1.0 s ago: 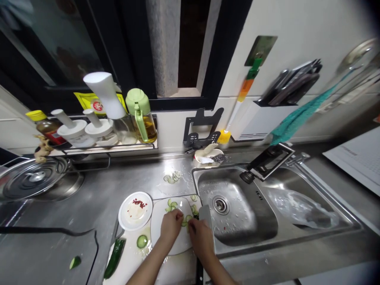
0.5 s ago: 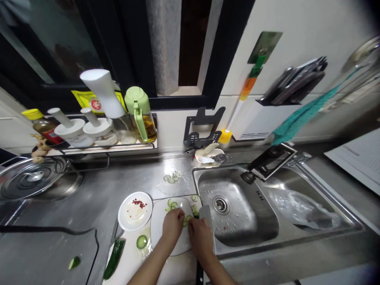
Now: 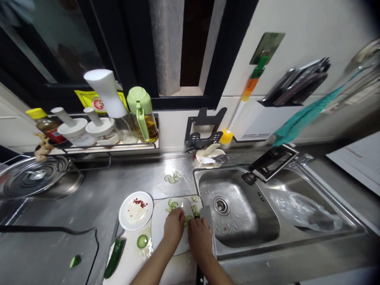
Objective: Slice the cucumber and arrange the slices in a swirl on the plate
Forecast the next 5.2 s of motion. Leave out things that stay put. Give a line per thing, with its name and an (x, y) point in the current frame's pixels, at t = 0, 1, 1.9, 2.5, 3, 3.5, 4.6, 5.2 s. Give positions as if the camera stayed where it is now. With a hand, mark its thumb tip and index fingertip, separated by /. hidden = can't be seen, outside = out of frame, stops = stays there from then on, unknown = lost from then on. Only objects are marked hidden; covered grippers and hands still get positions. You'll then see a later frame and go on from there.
cucumber half-slice: hidden hidden (141, 240) (156, 244) (168, 239) (171, 232) (170, 236) (170, 238)
left hand: (181, 216)/(184, 217) (136, 240)/(140, 235) (137, 243)/(139, 244) (155, 246)/(154, 246) (168, 239)/(167, 243) (170, 232)/(170, 228) (166, 238)/(169, 235) (163, 232)/(166, 237)
right hand: (192, 224)/(189, 226) (187, 242)/(183, 246) (181, 249)/(177, 252) (168, 245)/(161, 235) (173, 239)/(172, 241) (179, 240)/(177, 241) (177, 253)/(174, 255) (177, 256)/(174, 255)

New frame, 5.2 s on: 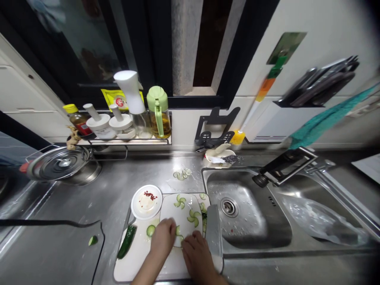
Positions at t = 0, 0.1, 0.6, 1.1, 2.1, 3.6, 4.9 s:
cucumber half-slice: hidden hidden hidden (151, 229) (176, 228) (177, 237) (176, 239)
left hand: (171, 225)/(174, 230) (165, 222)/(167, 227) (147, 234)/(149, 230) (148, 233)/(148, 234) (174, 220)/(175, 229) (172, 238)/(176, 241) (148, 230)/(150, 226)
right hand: (184, 248)/(182, 247) (185, 246)/(182, 246) (188, 245)/(184, 247) (186, 246)/(183, 248) (180, 225)/(180, 228) (183, 224)/(182, 228) (187, 229)/(187, 235)

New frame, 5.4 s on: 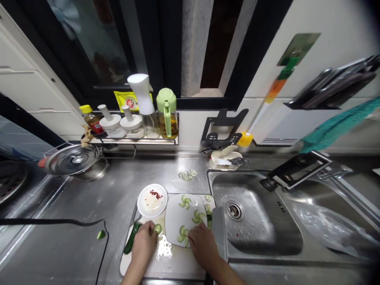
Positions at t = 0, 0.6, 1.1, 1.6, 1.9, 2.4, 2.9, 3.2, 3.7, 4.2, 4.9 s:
cucumber half-slice: (157, 228) (172, 229) (176, 225) (172, 221) (170, 219) stops
cucumber half-slice: hidden hidden hidden hidden hidden hidden hidden hidden (157, 228) (158, 229) (169, 226)
left hand: (152, 231)/(154, 232) (173, 228)/(168, 229) (177, 219)/(176, 219) (170, 220)/(170, 221) (167, 216)/(169, 219) (166, 217)/(169, 215) (166, 217)/(169, 216) (163, 216)/(165, 216) (154, 231)/(155, 229) (154, 230)/(156, 231) (168, 226)/(166, 225)
right hand: (191, 236)/(190, 240) (176, 227)/(173, 227) (179, 223)/(177, 227) (180, 215)/(179, 218) (177, 210)/(176, 213) (177, 210)/(177, 213) (180, 220)/(177, 221) (180, 220)/(178, 220) (185, 233)/(183, 236) (183, 235)/(182, 239) (174, 229)/(171, 231)

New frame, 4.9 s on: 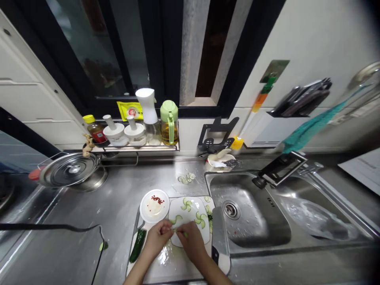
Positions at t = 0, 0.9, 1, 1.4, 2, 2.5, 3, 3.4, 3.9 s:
cucumber half-slice: (174, 230) (175, 221) (175, 220) (175, 218) stops
left hand: (174, 229)/(171, 229) (173, 221)/(174, 221) (172, 220)/(174, 220) (171, 216)/(174, 218) (172, 215)/(173, 218) (172, 215)/(174, 217) (155, 206)/(156, 211) (158, 204)/(158, 210) (156, 206)/(155, 214)
right hand: (179, 232)/(176, 234) (184, 228)/(179, 229) (184, 226)/(178, 227) (182, 223)/(178, 225) (181, 223)/(178, 225) (181, 222)/(177, 224) (184, 230)/(181, 233) stops

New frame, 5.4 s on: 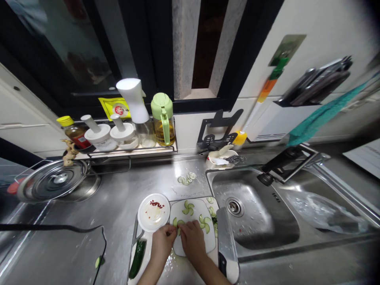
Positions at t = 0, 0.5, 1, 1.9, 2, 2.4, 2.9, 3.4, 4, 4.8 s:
small red chili piece: hidden hidden hidden (160, 209) (164, 211) (188, 210) hidden hidden hidden hidden
left hand: (176, 228)/(177, 231) (171, 227)/(174, 230) (157, 210)/(160, 212) (159, 210)/(161, 215) (163, 211)/(165, 213) (185, 209)/(187, 212) (186, 208)/(187, 212) (186, 209)/(189, 210) stops
right hand: (184, 229)/(178, 226) (186, 230)/(181, 228) (186, 230)/(182, 232) (187, 231)/(182, 231) (188, 229)/(184, 229) (196, 216)/(191, 213) (194, 214)/(190, 210) stops

